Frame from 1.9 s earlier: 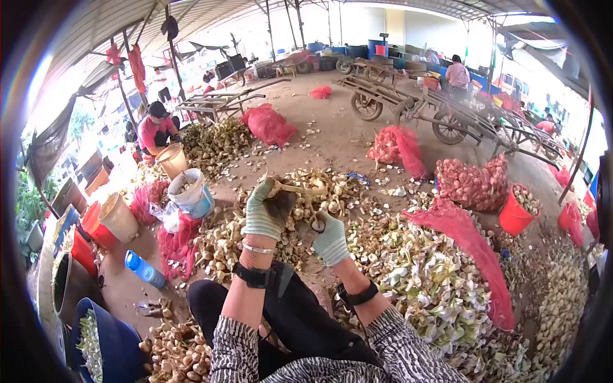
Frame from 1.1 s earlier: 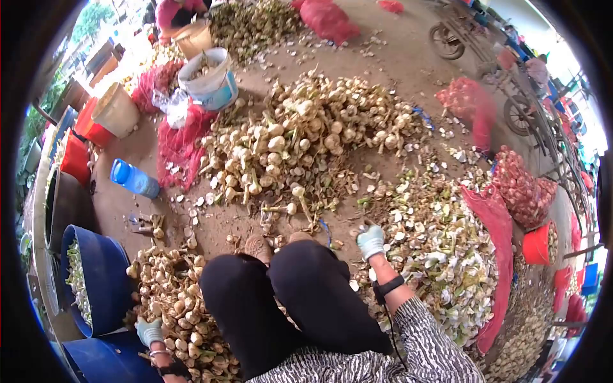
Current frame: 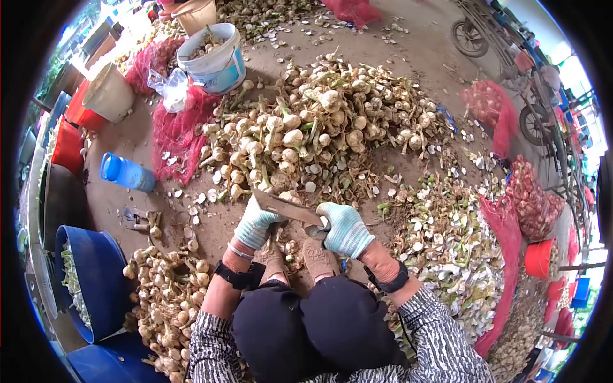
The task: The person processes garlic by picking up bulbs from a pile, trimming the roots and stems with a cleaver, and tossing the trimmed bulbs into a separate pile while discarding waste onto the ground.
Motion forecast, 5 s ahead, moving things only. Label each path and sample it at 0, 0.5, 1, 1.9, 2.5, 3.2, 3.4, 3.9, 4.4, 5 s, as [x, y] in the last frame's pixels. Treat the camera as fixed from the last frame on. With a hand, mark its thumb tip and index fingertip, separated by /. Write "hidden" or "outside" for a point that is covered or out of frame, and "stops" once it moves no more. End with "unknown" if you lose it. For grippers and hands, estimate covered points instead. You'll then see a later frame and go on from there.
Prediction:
metal cleaver: [285, 208] [283, 223] [342, 180] [291, 207] [265, 213] [292, 202] [282, 199] [294, 180] [275, 228] [318, 197]
garlic bulb with green stem: [287, 198] [289, 211] [281, 223] [270, 222] [220, 233] hidden hidden hidden hidden hidden
small garlic bulb: [306, 211] [306, 211] [306, 211] [306, 211] [306, 211] [302, 222] [301, 225] [298, 234] [286, 230] [275, 228]
left hand: [287, 215]/[286, 200] [285, 225]/[284, 214] [287, 228]/[284, 212] [268, 213]/[275, 207] [227, 234]/[224, 226] [182, 300]/[172, 297] [246, 256]/[243, 242] [295, 232]/[290, 214] [287, 236]/[282, 226] [281, 232]/[279, 218]
right hand: [314, 231]/[319, 215] [311, 235]/[315, 225] [347, 205]/[341, 210] [308, 230]/[317, 226] [281, 231]/[286, 226] [311, 217]/[311, 211] [301, 214]/[302, 207] [296, 213]/[299, 211] [303, 241]/[305, 227] [323, 223]/[327, 221]

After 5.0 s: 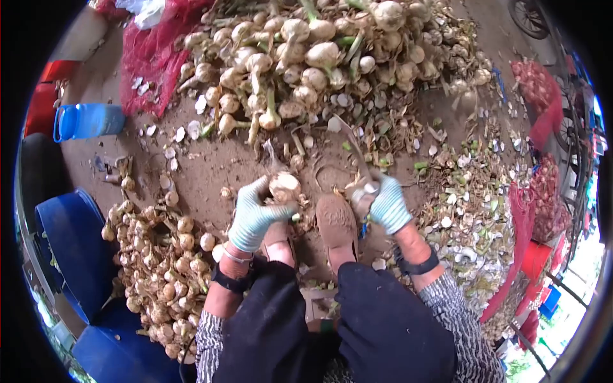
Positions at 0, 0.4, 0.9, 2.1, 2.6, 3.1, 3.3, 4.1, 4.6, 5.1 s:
metal cleaver: [353, 148] [294, 143] hidden [274, 192] [302, 180] [278, 187] [284, 201] [341, 131] [299, 170] [330, 125]
small garlic bulb: [284, 187] [286, 187] [248, 185] hidden hidden hidden hidden hidden hidden hidden
round white garlic bulb: [314, 79] [314, 79] [314, 79] [286, 170] [297, 166] [280, 175] [282, 178] [308, 188] [280, 198] hidden
left hand: [300, 211]/[295, 183] [302, 204]/[293, 171] [255, 188]/[259, 171] [288, 187]/[273, 154] [298, 193]/[292, 173] [285, 205]/[283, 179] [291, 201]/[288, 175] [310, 212]/[300, 177] [270, 174]/[285, 166] [162, 282]/[155, 283]
right hand: [356, 189]/[362, 188] [306, 191]/[305, 180] [345, 186]/[348, 180] [322, 203]/[318, 188] [328, 190]/[329, 181] [317, 202]/[315, 192] [320, 204]/[317, 190] [324, 186]/[327, 175] [329, 198]/[334, 183] [343, 151]/[348, 146]

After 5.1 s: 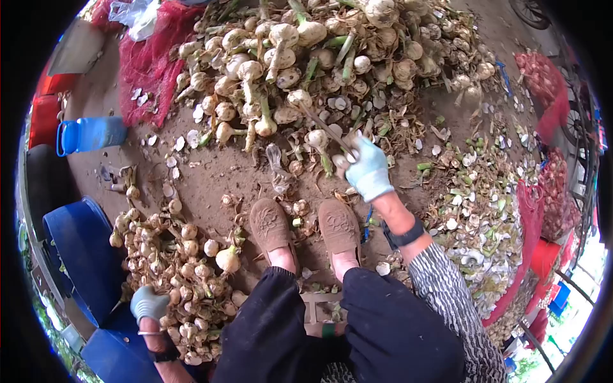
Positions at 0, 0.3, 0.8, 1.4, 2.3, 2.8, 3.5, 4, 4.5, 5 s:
metal cleaver: [326, 130] [285, 130] [263, 186] [264, 207] [330, 114] [272, 198] [288, 182] [291, 161] [250, 134] [301, 125]
garlic bulb with short green stem: [317, 140] [298, 150] [269, 175] [265, 187] hidden hidden hidden hidden hidden hidden
brownish garlic bulb: [299, 100] [299, 100] [299, 100] [299, 100] [298, 166] [285, 181] [245, 169] [234, 180] hidden hidden
large dirty garlic bulb: [285, 115] [285, 115] [285, 115] [285, 115] [285, 115] [285, 115] [285, 115] [285, 115] [280, 146] [275, 179]
left hand: [167, 288]/[160, 288] [229, 220]/[227, 200] [286, 203]/[281, 186] [272, 210]/[269, 193] [302, 190]/[283, 150] [292, 206]/[275, 175] [249, 182]/[249, 163] [224, 182]/[236, 162] [164, 268]/[157, 263] [292, 197]/[273, 160]
right hand: [340, 157]/[345, 151] [307, 151]/[311, 143] [304, 206]/[303, 187] [306, 211]/[301, 195] [322, 145]/[318, 151] [316, 217]/[314, 198] [314, 208]/[322, 198] [309, 185]/[312, 182] [286, 128]/[285, 120] [304, 174]/[306, 168]

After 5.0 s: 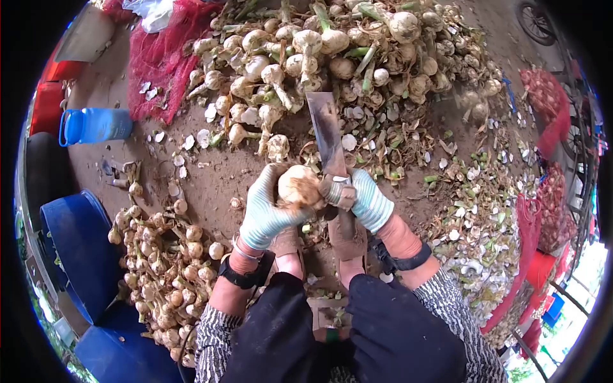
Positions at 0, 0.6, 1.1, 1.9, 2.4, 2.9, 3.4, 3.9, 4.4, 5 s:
metal cleaver: [326, 134] [281, 204] [339, 142] [383, 161] [344, 114] [335, 142] [301, 201] [303, 208] [296, 184] [374, 138]
large dirty garlic bulb: [299, 187] [287, 185] [305, 202] [184, 256] hidden hidden hidden hidden hidden hidden
garlic bulb with pale green stem: [278, 146] [278, 146] [278, 146] [278, 146] [278, 142] [320, 180] [308, 181] [304, 185] [261, 166] hidden
left hand: [314, 205]/[294, 167] [292, 216]/[267, 175] [300, 215]/[291, 180] [195, 258]/[194, 250] [287, 158]/[272, 153] [318, 199]/[317, 181] [314, 207]/[301, 172] [304, 202]/[299, 181] [251, 174]/[262, 163] [175, 277]/[158, 265]
right hand: [327, 183]/[327, 177] [323, 216]/[319, 203] [335, 189]/[334, 182] [375, 202]/[380, 195] [342, 153]/[341, 143] [343, 200]/[346, 180] [343, 221]/[339, 203] [336, 208]/[336, 193] [315, 211]/[322, 204] [366, 173]/[362, 173]

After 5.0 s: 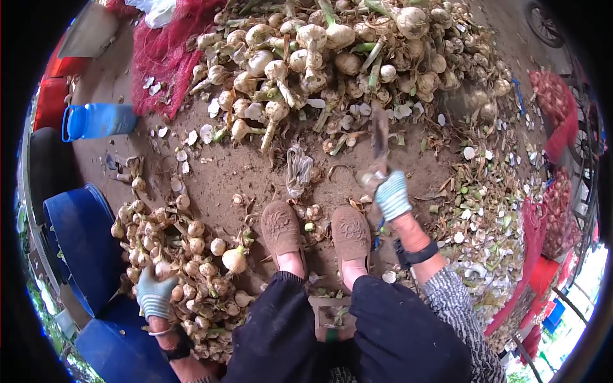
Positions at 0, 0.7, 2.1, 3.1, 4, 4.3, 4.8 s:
metal cleaver: [380, 136] [333, 143] [298, 152] [307, 100] [278, 179] [371, 121] [294, 153]
garlic bulb with pale stem: [276, 109] [284, 126] [282, 183] hidden hidden hidden hidden
large garlic bulb with dry stem: [311, 37] [311, 37] [311, 37] [296, 64] [283, 160] [273, 205] [251, 164]
left hand: [175, 273]/[159, 260] [285, 141]/[279, 120] [269, 164]/[284, 162] [219, 145]/[241, 134] [292, 184]/[275, 154] [293, 224]/[283, 195] [235, 167]/[258, 154]
right hand: [371, 172]/[367, 172] [340, 181]/[348, 173] [305, 193]/[308, 183] [309, 113]/[313, 110] [318, 189]/[317, 176] [359, 152]/[361, 152] [300, 183]/[310, 185]

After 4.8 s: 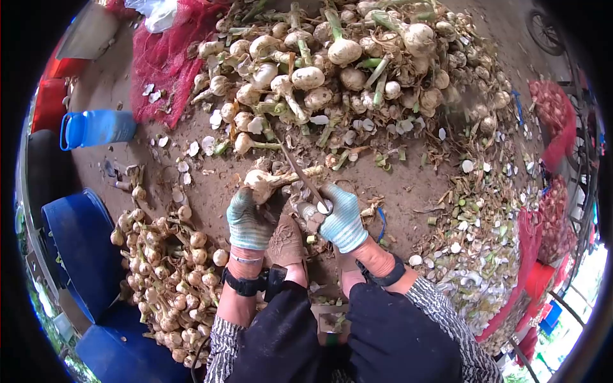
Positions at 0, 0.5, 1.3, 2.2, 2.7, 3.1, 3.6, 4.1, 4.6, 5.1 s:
metal cleaver: [300, 172] [310, 117] [367, 146] [318, 213] [344, 148] [295, 169] [294, 162] [287, 55] [345, 120] [288, 205]
dirty garlic bulb with long stem: [318, 99] [318, 99] [340, 188] [324, 197] [277, 185] [253, 178] [243, 179] [146, 280] hidden hidden
wide white garlic bulb: [307, 78] [307, 78] [307, 78] [307, 78] [307, 78] [307, 78] [307, 78] [307, 127] [308, 179] [293, 184]
left hand: [242, 187]/[263, 172] [162, 276]/[141, 268] [341, 203]/[334, 177] [329, 225]/[329, 202] [280, 199]/[282, 172] [256, 195]/[261, 170] [239, 192]/[250, 166] [153, 279]/[128, 266] [322, 200]/[301, 155] [301, 216]/[276, 172]
right hand: [306, 202]/[316, 204] [338, 135]/[339, 124] [347, 185]/[354, 184] [349, 212]/[352, 201] [331, 192]/[331, 202] [307, 203]/[312, 195] [300, 195]/[306, 186] [313, 88]/[321, 75] [348, 155]/[337, 157] [325, 218]/[319, 199]

